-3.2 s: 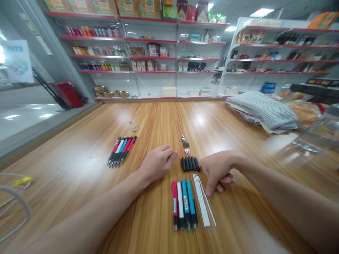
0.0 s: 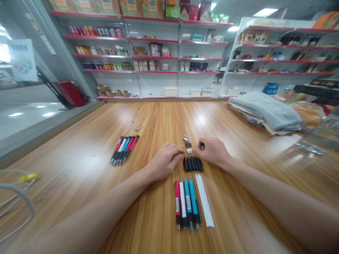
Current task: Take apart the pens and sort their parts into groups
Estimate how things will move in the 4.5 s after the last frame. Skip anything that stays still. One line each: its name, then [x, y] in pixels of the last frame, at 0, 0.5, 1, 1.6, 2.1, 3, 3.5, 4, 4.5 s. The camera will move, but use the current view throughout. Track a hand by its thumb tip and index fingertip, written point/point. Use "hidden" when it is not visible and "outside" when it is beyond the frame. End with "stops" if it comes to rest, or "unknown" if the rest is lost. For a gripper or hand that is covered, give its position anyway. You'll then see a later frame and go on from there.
blue pen barrel: [202, 145] [202, 144] [200, 145] [200, 145] [200, 146] [195, 158] [182, 155] [162, 199] [165, 206]
left hand: [182, 156]/[187, 154] [182, 156]/[188, 150] [182, 157]/[188, 150] [182, 156]/[187, 150] [182, 157]/[187, 150] [182, 152]/[186, 145] [177, 152]/[177, 153] [164, 191]/[166, 189] [168, 187]/[167, 182]
right hand: [198, 147]/[202, 149] [197, 147]/[194, 146] [197, 148]/[193, 147] [196, 149]/[193, 148] [196, 150]/[193, 149] [188, 158]/[185, 150] [190, 168]/[184, 145] [199, 146]/[192, 137] [198, 145]/[191, 139]

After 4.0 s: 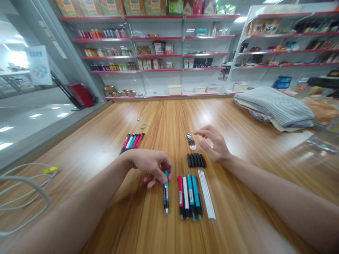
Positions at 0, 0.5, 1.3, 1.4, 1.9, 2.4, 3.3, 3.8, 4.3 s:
blue pen barrel: [166, 192] [170, 199] [171, 199] [172, 198] [170, 203] [174, 201] stops
left hand: [168, 185]/[170, 183] [172, 181]/[171, 177] [167, 189]/[170, 186] [167, 190]/[169, 186] [166, 185]/[168, 186] [168, 188]/[174, 179] [172, 192]/[175, 177] [139, 139]/[132, 141] [131, 137]/[124, 140]
right hand: [202, 143]/[195, 134] [201, 142]/[194, 136] [200, 143]/[194, 138] [200, 142]/[194, 139] [200, 142]/[194, 140] stops

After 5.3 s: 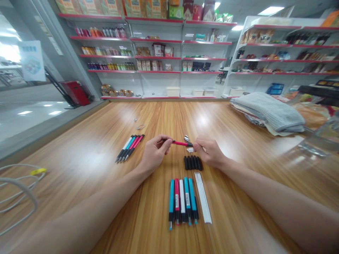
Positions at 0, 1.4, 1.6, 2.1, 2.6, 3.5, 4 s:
red pen: [181, 144] [182, 148] [182, 146] [182, 150] stops
left hand: [172, 141]/[172, 142] [175, 149]/[174, 156] [175, 148]/[173, 154] [182, 152]/[177, 155] [180, 151]/[178, 153] [181, 155]/[180, 158] [180, 153]/[182, 154]
right hand: [195, 145]/[196, 152] [193, 145]/[196, 151] [193, 145]/[191, 145] [188, 151]/[187, 153] [190, 148]/[195, 155] [189, 150]/[197, 158] [189, 150]/[195, 156]

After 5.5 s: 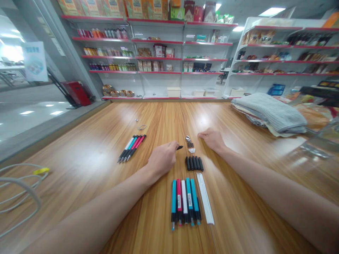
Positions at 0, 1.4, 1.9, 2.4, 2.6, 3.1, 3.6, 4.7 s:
red pen: [179, 147] [177, 148] [177, 148] [177, 148] [177, 147] [185, 152] [186, 152] [184, 149]
black pen grip: [181, 147] [179, 148] [179, 148] [179, 148] [179, 147] [187, 152] [189, 152] [196, 148]
silver pen tip: [199, 135] [188, 135] stops
left hand: [174, 150]/[177, 150] [174, 150]/[176, 151] [174, 149]/[175, 151] [175, 149]/[176, 151] [175, 148]/[175, 151] [185, 156]/[187, 153] [184, 156]/[185, 153] [183, 153]/[184, 152]
right hand: [199, 134]/[199, 135] [190, 135]/[190, 136] [191, 135]/[189, 136] [191, 135]/[188, 136] [194, 132]/[191, 133] [193, 152]/[198, 160] [193, 150]/[192, 150] [194, 151]/[190, 143]

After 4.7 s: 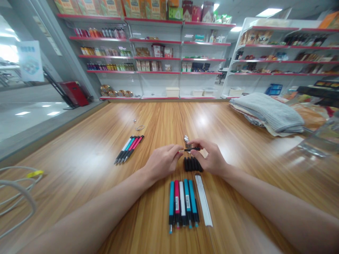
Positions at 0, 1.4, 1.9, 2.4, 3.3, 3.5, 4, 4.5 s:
red pen: [183, 150] [173, 158] [173, 158] [173, 158] [173, 158] [172, 158] hidden hidden
black pen grip: [194, 149] [198, 154] [207, 158] [204, 164] stops
left hand: [182, 154]/[183, 153] [182, 157]/[171, 162] stops
right hand: [193, 151]/[189, 144] [203, 154]/[202, 152] [210, 162]/[217, 164] [202, 161]/[211, 168] [205, 165]/[211, 172] [206, 166]/[211, 172] [193, 152]/[192, 149] [197, 142]/[196, 145]

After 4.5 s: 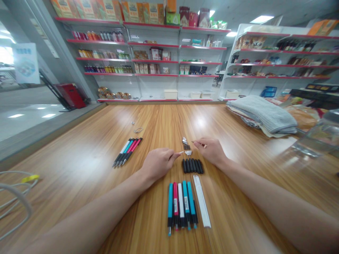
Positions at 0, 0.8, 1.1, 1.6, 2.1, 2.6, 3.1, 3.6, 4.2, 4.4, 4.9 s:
white ink refill: [180, 153] [179, 153] [180, 153] [180, 154] [185, 151] [193, 154] [219, 206] [214, 203] [207, 202] [208, 203] [206, 202]
left hand: [180, 155]/[170, 162] [179, 154]/[169, 162] [179, 155]/[169, 162] [178, 156]/[172, 161] [178, 155]/[173, 161] [179, 157]/[172, 164] [177, 156]/[170, 164] [177, 156]/[170, 164] [175, 153]/[177, 153] stops
right hand: [195, 143]/[194, 146] [195, 148]/[194, 149] [195, 146]/[192, 146] [188, 157]/[183, 153] [194, 149]/[193, 149] [202, 149]/[201, 153] [219, 190]/[214, 192] [212, 202]/[227, 198] [208, 201]/[220, 195] [208, 199]/[218, 191] [205, 198]/[219, 188]

